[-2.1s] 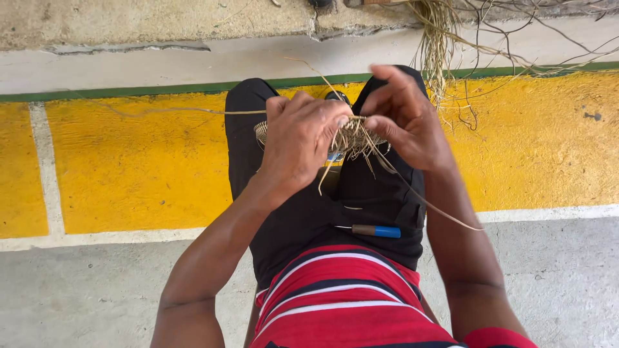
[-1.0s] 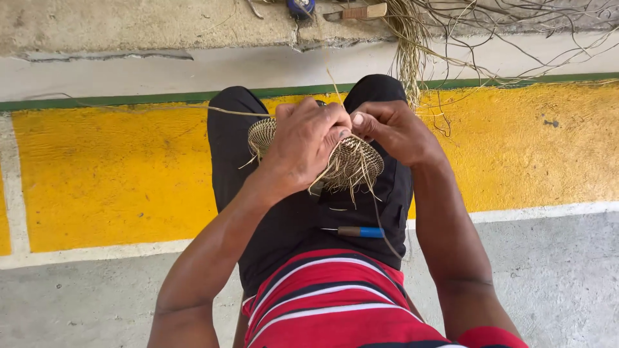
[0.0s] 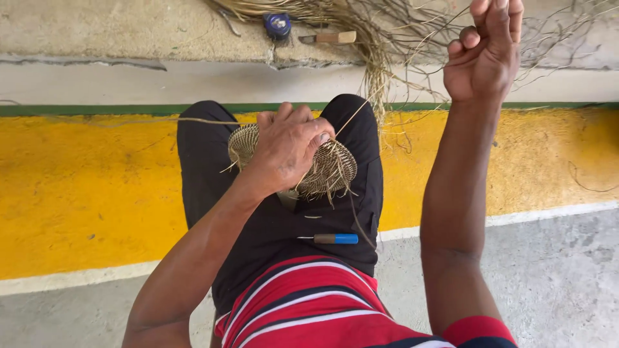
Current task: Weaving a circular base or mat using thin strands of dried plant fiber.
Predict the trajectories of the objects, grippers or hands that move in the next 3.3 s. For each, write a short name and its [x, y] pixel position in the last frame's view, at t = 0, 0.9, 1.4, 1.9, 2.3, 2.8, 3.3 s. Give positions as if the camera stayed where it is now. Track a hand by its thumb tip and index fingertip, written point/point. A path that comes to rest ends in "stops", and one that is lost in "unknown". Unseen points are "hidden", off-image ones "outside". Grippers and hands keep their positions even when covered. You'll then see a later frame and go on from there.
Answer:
round woven fiber base: [302, 160] [299, 161] [297, 159] [289, 159] [291, 157] [297, 161] [297, 161]
thin fiber weaving strand: [406, 64] [315, 63] [314, 59] [315, 62] [321, 51] [421, 76] [427, 65]
left hand: [322, 140]/[332, 138] [330, 131]/[324, 137] [327, 126]/[321, 139] [331, 126]/[321, 139] [334, 127]/[326, 132] [315, 146]/[328, 143] [316, 146]/[328, 142]
right hand: [516, 4]/[512, 2] [357, 164]/[354, 169] [359, 187]/[354, 185] [331, 157]/[338, 150] [382, 180]/[376, 177] [342, 163]/[351, 164] [342, 162]/[353, 162]

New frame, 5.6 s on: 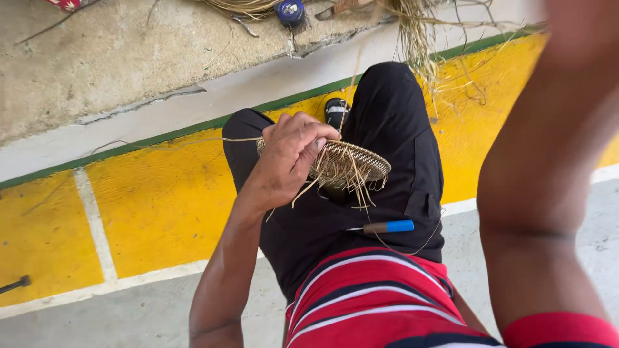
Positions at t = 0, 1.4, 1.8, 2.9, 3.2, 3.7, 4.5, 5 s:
round woven fiber base: [331, 162] [329, 172] [323, 176] [319, 168] [318, 169] [316, 172] [324, 174] [331, 175]
thin fiber weaving strand: [357, 68] [369, 285] [356, 234] [324, 48] [404, 74] [396, 101] [333, 187] [339, 146]
left hand: [323, 143]/[335, 139] [331, 167]/[344, 161] [330, 158]/[341, 154] [314, 157]/[329, 148] [309, 159]/[331, 146] [314, 163]/[335, 146] [326, 166]/[340, 158] [329, 170]/[344, 163]
right hand: [516, 1]/outside [345, 154]/[338, 153] [356, 119]/[338, 112] [390, 113]/[417, 92] [350, 165]/[353, 161] [341, 166]/[342, 158] [348, 120]/[337, 113] unknown

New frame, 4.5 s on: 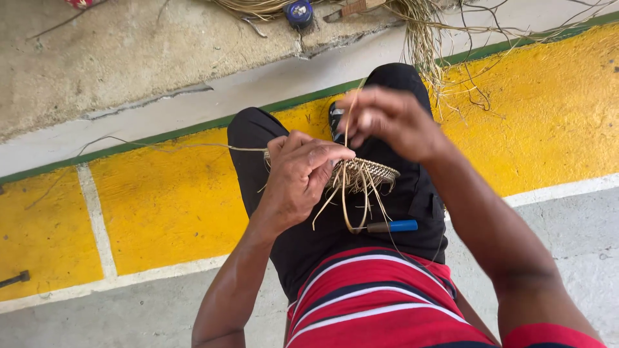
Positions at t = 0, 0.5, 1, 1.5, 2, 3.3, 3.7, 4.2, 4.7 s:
thin fiber weaving strand: [345, 184] [351, 142] [361, 77] [398, 53] [405, 67] [359, 281] [375, 265] [360, 242] [367, 160]
left hand: [338, 163]/[353, 154] [342, 167]/[356, 160] [329, 152]/[339, 144] [325, 150]/[340, 139] [331, 150]/[345, 133] [340, 185]/[350, 174] [339, 180]/[350, 166] [347, 177]/[358, 157] [345, 168]/[355, 155]

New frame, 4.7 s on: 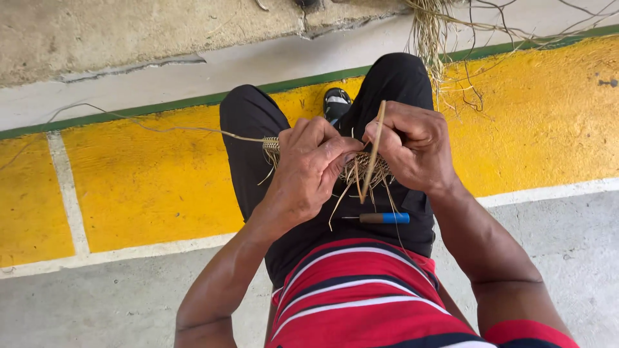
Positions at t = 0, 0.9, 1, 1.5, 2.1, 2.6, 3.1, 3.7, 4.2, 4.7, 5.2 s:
round woven fiber base: [340, 162] [344, 166] [342, 167] [351, 166] [339, 152] [335, 149] [339, 162] [343, 169] [345, 164] [347, 162] [345, 168]
thin fiber weaving strand: [374, 150] [353, 184] [353, 202] [353, 147] [353, 41] [408, 45] [393, 243] [371, 243] [355, 127] [345, 127] [322, 77]
left hand: [351, 156]/[364, 144] [350, 157]/[363, 150] [350, 158]/[363, 150] [356, 164]/[365, 157] [345, 157]/[343, 134] [348, 154]/[349, 125] [348, 174]/[361, 145] [353, 183]/[365, 158] [359, 177]/[365, 150] [352, 179]/[357, 156] [352, 179]/[357, 160]
right hand: [372, 129]/[375, 137] [375, 96]/[357, 101] [369, 120]/[358, 123] unknown

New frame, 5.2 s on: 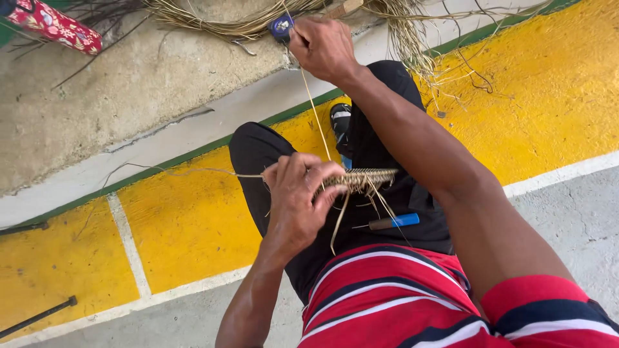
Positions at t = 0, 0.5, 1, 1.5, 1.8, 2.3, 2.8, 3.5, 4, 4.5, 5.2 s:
round woven fiber base: [335, 181] [323, 166] [327, 178] [324, 178] [319, 172] [317, 174] [318, 171] stops
thin fiber weaving strand: [311, 102] [274, 122] [280, 124] [284, 130] [286, 128] [282, 124] [285, 121] [360, 106] [358, 49] [365, 52] [401, 196]
left hand: [344, 190]/[343, 171] [328, 176]/[314, 146] [322, 215]/[307, 188] [319, 206]/[311, 194] [312, 188]/[299, 183] [328, 193]/[307, 194] [338, 168]/[327, 153] [329, 147]/[336, 133] [326, 152]/[338, 133] [327, 150]/[338, 130] [325, 161]/[339, 144]
right hand: [297, 33]/[310, 47] [322, 93]/[322, 105] [367, 179]/[361, 173] [374, 188]/[354, 186] [374, 179]/[345, 180] [366, 178]/[354, 174] [367, 136]/[359, 129] [433, 24]/[419, 28] [371, 151]/[380, 140] [360, 143]/[366, 142] [342, 117]/[339, 118]

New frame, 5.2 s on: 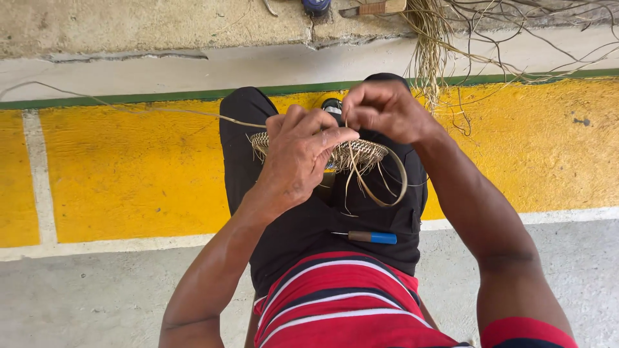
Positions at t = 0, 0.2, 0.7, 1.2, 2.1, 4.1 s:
thin fiber weaving strand: [389, 203] [348, 86] [361, 85] [374, 85] [403, 85] hidden
left hand: [333, 147]/[356, 134] [337, 140]/[355, 129] [341, 142]/[360, 132] [336, 131]/[348, 120] [335, 133]/[347, 123] [329, 135]/[332, 124]
right hand: [357, 108]/[352, 108] [374, 45]/[365, 49] outside/[368, 6] unknown

